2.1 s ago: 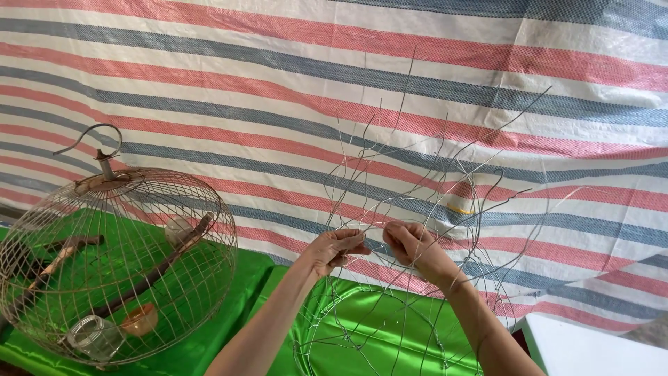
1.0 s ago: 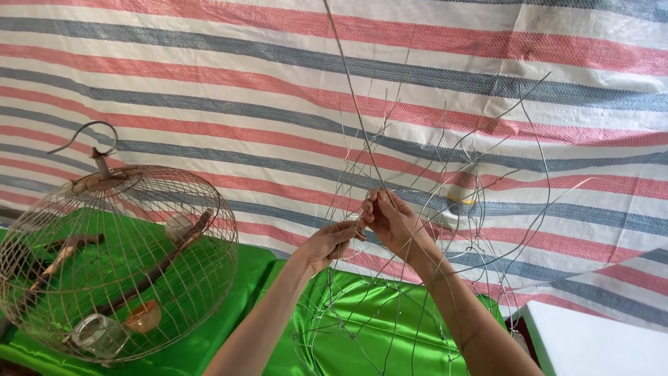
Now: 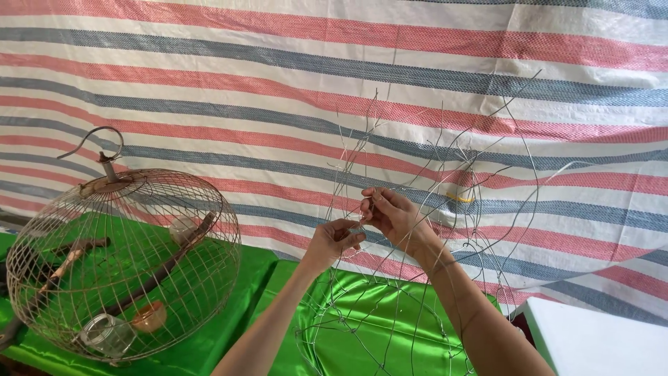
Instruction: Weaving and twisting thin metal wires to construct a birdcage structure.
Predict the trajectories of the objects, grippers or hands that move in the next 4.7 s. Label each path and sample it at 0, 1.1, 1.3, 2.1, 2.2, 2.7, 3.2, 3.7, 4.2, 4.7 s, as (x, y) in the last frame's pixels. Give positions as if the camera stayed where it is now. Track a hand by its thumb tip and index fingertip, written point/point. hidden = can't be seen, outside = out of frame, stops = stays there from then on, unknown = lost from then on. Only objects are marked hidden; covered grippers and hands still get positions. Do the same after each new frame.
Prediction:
unfinished wire birdcage frame: (409, 261) (422, 268) (421, 264) (415, 264) (416, 262) (414, 261) stops
left hand: (365, 238)/(363, 227) (360, 239)/(364, 239) (358, 241)/(361, 247) (360, 245)/(361, 253) (361, 243)/(365, 249) (370, 245)/(371, 240) (368, 242)/(369, 236) (365, 239)/(366, 231) (366, 232)/(366, 229) (360, 228)/(369, 225)
right hand: (374, 192)/(362, 192) (369, 240)/(363, 232) (369, 239)/(363, 233) (375, 214)/(370, 202) (379, 202)/(372, 194) (375, 201)/(372, 193) (376, 202)/(380, 198) (373, 207)/(377, 201) (386, 190)/(389, 185) (386, 190)/(389, 183)

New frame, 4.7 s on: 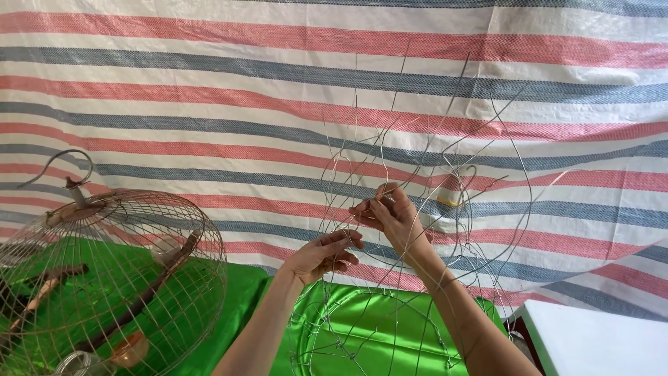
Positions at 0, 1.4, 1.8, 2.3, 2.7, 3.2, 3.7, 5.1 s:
left hand: (348, 241)/(357, 238) (354, 239)/(354, 242) (356, 239)/(355, 244) (358, 240)/(356, 244) (355, 242)/(358, 244) (348, 243)/(355, 242) (347, 250)/(353, 257) (333, 274)/(330, 291)
right hand: (372, 201)/(375, 194) (359, 224)/(349, 216) (350, 228)/(342, 217) (351, 227)/(341, 217) (352, 226)/(352, 234) (359, 233)/(355, 235) (360, 256)/(353, 248) (355, 239)/(342, 243)

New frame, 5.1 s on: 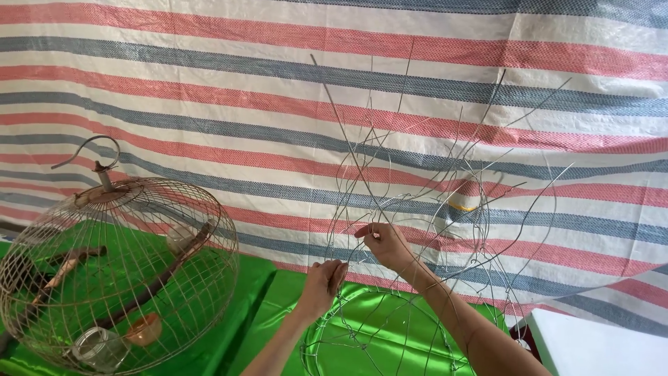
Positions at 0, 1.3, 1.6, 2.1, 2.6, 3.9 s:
unfinished wire birdcage frame: (415, 266) (416, 266) (419, 268) (417, 275) (441, 298) (447, 294)
left hand: (346, 267)/(342, 284) (344, 269)/(343, 282) (342, 266)/(349, 275) (341, 263)/(346, 271) (361, 295)/(368, 287) (438, 313)/(436, 308)
right hand: (368, 235)/(355, 238) (364, 225)/(369, 239) (363, 221)/(362, 245) (422, 250)/(412, 235) (515, 313)/(491, 289) (478, 309)/(461, 272)

